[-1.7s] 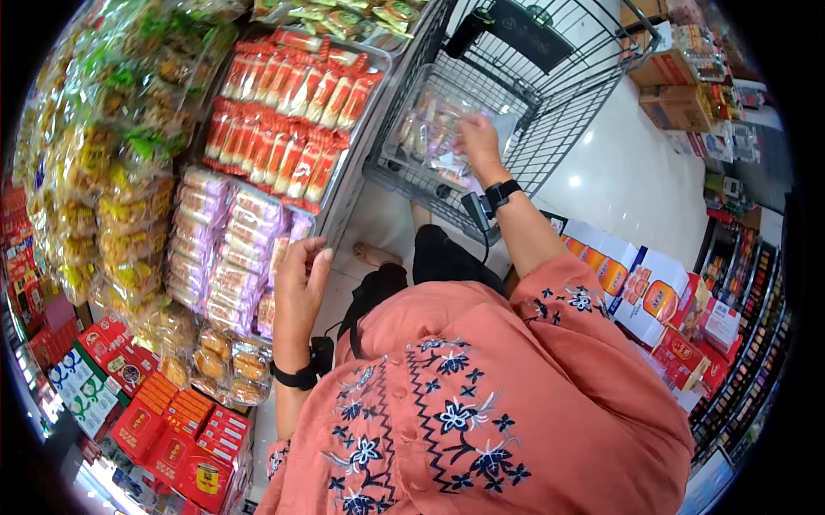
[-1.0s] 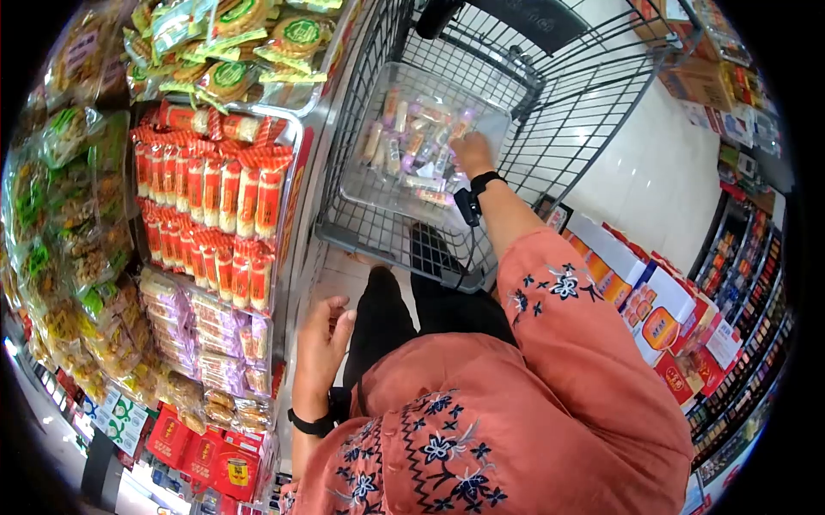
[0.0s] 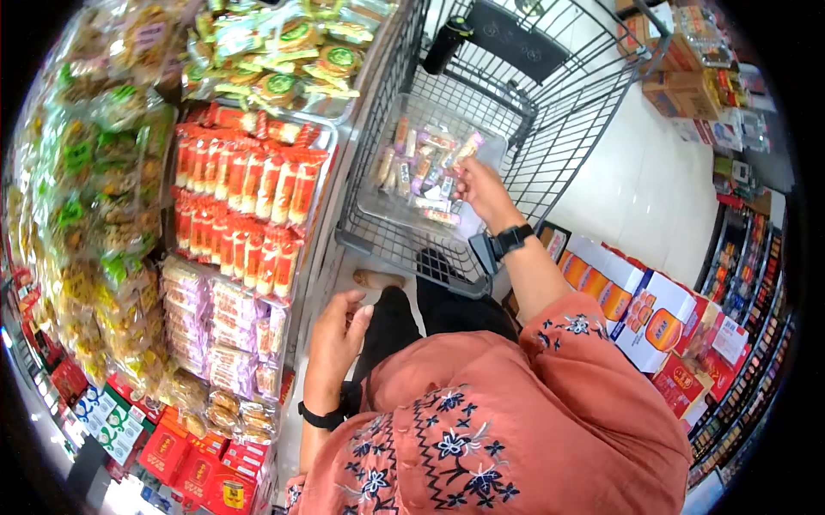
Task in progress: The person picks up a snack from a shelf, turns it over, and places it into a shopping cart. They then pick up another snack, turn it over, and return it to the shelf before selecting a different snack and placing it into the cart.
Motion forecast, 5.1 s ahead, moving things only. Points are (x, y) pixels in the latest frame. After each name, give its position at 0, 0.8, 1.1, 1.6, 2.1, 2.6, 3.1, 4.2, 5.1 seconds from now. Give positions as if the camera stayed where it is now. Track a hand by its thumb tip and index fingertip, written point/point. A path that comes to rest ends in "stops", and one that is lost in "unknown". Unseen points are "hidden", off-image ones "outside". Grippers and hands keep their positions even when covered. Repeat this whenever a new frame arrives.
purple-wrapped snack roll: (467, 151) (230, 380) (219, 396) (211, 399) (221, 382) (222, 371) (225, 351) (229, 330) (231, 333)
left hand: (367, 309)/(359, 296) (206, 408)/(209, 381) (210, 415)/(212, 402) (215, 424)/(219, 413) (215, 420)/(217, 401) (237, 401)/(240, 388) (229, 408)/(229, 397) (244, 379)/(213, 373) (247, 374)/(216, 366)
right hand: (463, 159)/(461, 168) (241, 401)/(236, 376) (220, 420)/(213, 396) (196, 409)/(199, 400) (202, 384)/(204, 372) (208, 386)/(214, 370) (222, 371)/(229, 363) (226, 350)/(221, 330) (223, 351)/(220, 335)

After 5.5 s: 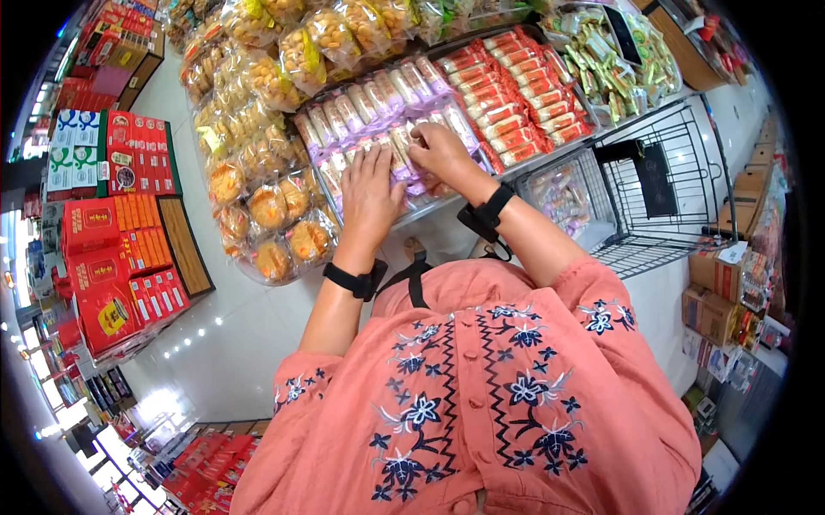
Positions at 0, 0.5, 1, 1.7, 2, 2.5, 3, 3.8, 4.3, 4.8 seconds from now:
purple-wrapped snack roll: (402, 148) (402, 151) (399, 149) (419, 140) stops
purple-wrapped snack roll: hidden hidden hidden hidden hidden (579, 194) (572, 200) (625, 165) (491, 143) (417, 153)
left hand: (400, 184)/(387, 148) (406, 179)/(397, 147) (406, 178)/(395, 146) (509, 189)/(512, 171) (547, 203)/(549, 189) (558, 222)/(555, 211) (551, 225)/(548, 216) (558, 198)/(554, 184) (461, 121)/(465, 119) (367, 147)/(376, 153)
right hand: (410, 145)/(415, 137) (416, 153)/(415, 135) (414, 153)/(411, 133) (590, 147)/(583, 143) (593, 195)/(591, 193) (580, 206)/(585, 202) (570, 206)/(575, 207) (623, 179)/(619, 175) (530, 156)/(523, 147) (466, 140)/(463, 144)

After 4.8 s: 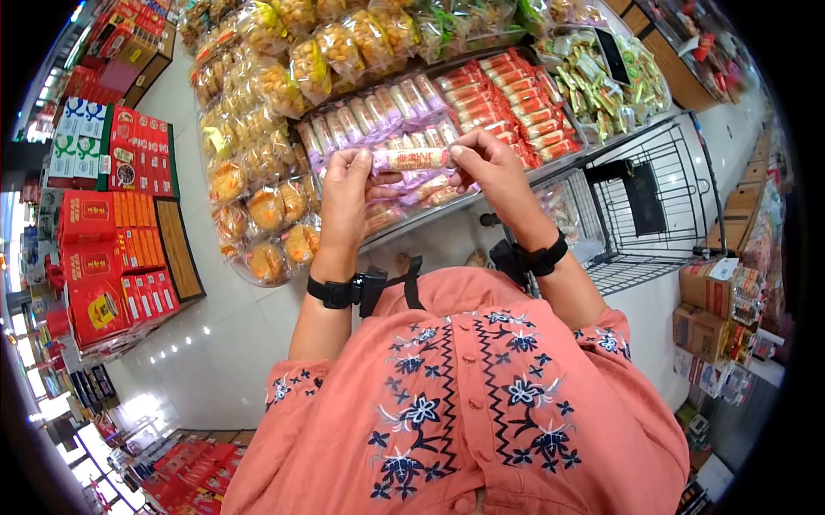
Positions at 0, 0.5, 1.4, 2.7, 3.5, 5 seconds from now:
purple-wrapped snack roll: (411, 160) (395, 167) (410, 170) (428, 154) (419, 154) (418, 155)
left hand: (366, 151)/(373, 158) (351, 163)/(353, 170) (377, 180)/(376, 177) (433, 187)/(426, 178) (340, 201)/(326, 186) (351, 206)/(335, 188)
right hand: (457, 148)/(454, 152) (433, 154)/(434, 160) (442, 155)/(445, 151) (427, 166)/(432, 161) (418, 156)/(428, 153) (419, 155)/(425, 142)

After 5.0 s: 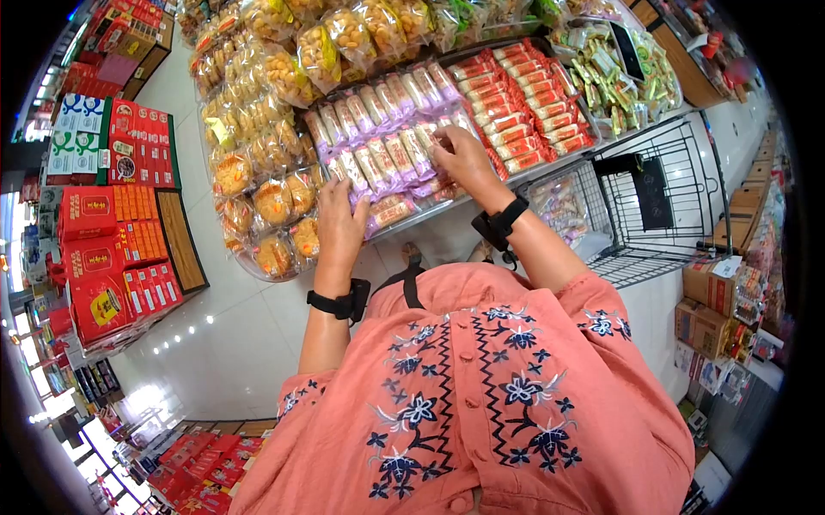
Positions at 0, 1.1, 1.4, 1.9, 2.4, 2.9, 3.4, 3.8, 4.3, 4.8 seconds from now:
purple-wrapped snack roll: (431, 145) (432, 145) (432, 145) (432, 145) (431, 145) (458, 136) stops
left hand: (363, 199)/(346, 181) (364, 200)/(347, 182) (363, 200)/(346, 182) (364, 200)/(348, 183) (364, 198)/(348, 181) (431, 182)/(429, 175) (522, 208)/(511, 208) (539, 222)/(526, 220) (541, 226)/(531, 222) (543, 226)/(534, 221)
right hand: (433, 147)/(439, 133) (440, 147)/(440, 136) (441, 145)/(442, 135) (442, 149)/(441, 136) (446, 149)/(444, 140) (497, 141)/(493, 135) (602, 204)/(599, 201) (576, 241)/(578, 244) (569, 237)/(566, 241) (575, 243)/(570, 242)

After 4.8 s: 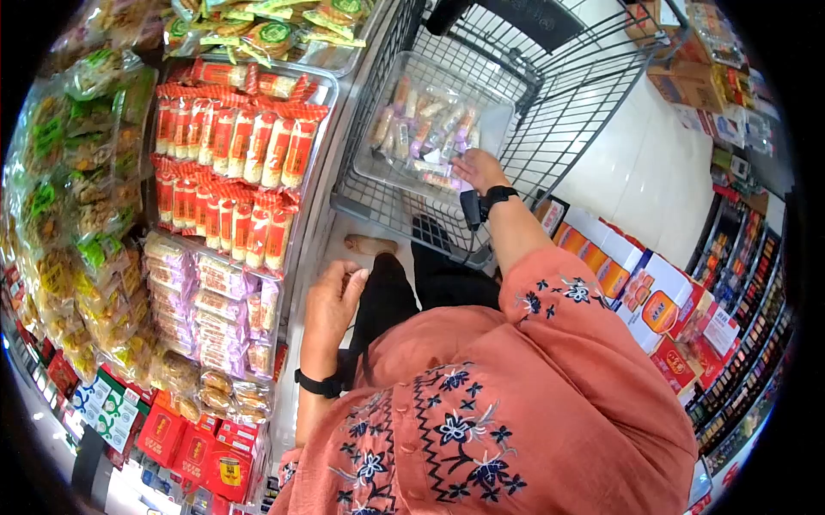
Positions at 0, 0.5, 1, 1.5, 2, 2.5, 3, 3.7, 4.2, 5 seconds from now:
purple-wrapped snack roll: (440, 180) (436, 181) (441, 177) (400, 224) (257, 400) (219, 401) (216, 383) (201, 361) (216, 358) (209, 306)
left hand: (363, 272)/(354, 269) (363, 280)/(355, 277) (376, 261)/(368, 256) (347, 295)/(336, 285) (276, 396)/(218, 384) (248, 397)/(218, 386) (235, 406)/(243, 381) (220, 384)/(233, 370) (207, 386)/(215, 374) (208, 385)/(202, 376)
right hand: (468, 150)/(464, 152) (461, 152)/(457, 155) (464, 147)/(458, 148) (503, 136)/(497, 137) (314, 379)/(283, 344) (203, 405)/(208, 396) (209, 391)/(216, 382) (190, 358)/(198, 353) (207, 345)/(212, 329) (216, 309)/(218, 291)

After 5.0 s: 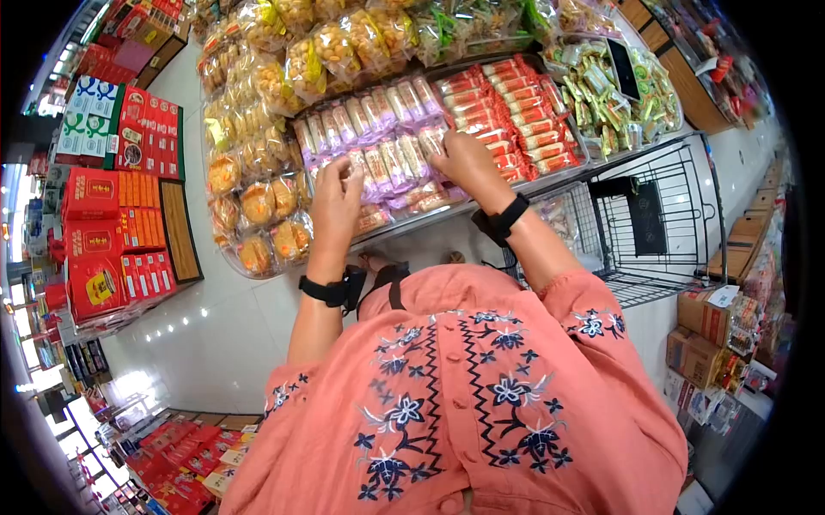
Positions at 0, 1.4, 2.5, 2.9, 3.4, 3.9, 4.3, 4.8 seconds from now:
purple-wrapped snack roll: (433, 148) (434, 144) (424, 143) (419, 143) (417, 144) (417, 142) (419, 142) (431, 145)
left hand: (359, 172)/(348, 165) (427, 183)/(425, 151) (412, 176)/(417, 162) (409, 183)/(416, 167) (409, 182)/(416, 167) (415, 182)/(417, 167) (415, 183)/(415, 168) (400, 188)/(396, 167)
right hand: (436, 155)/(450, 152) (433, 149)/(450, 147) (422, 153)/(436, 145) (420, 153)/(434, 147) (424, 150)/(427, 140) (422, 151)/(425, 136) (426, 153)/(425, 137) (433, 144)/(436, 133)

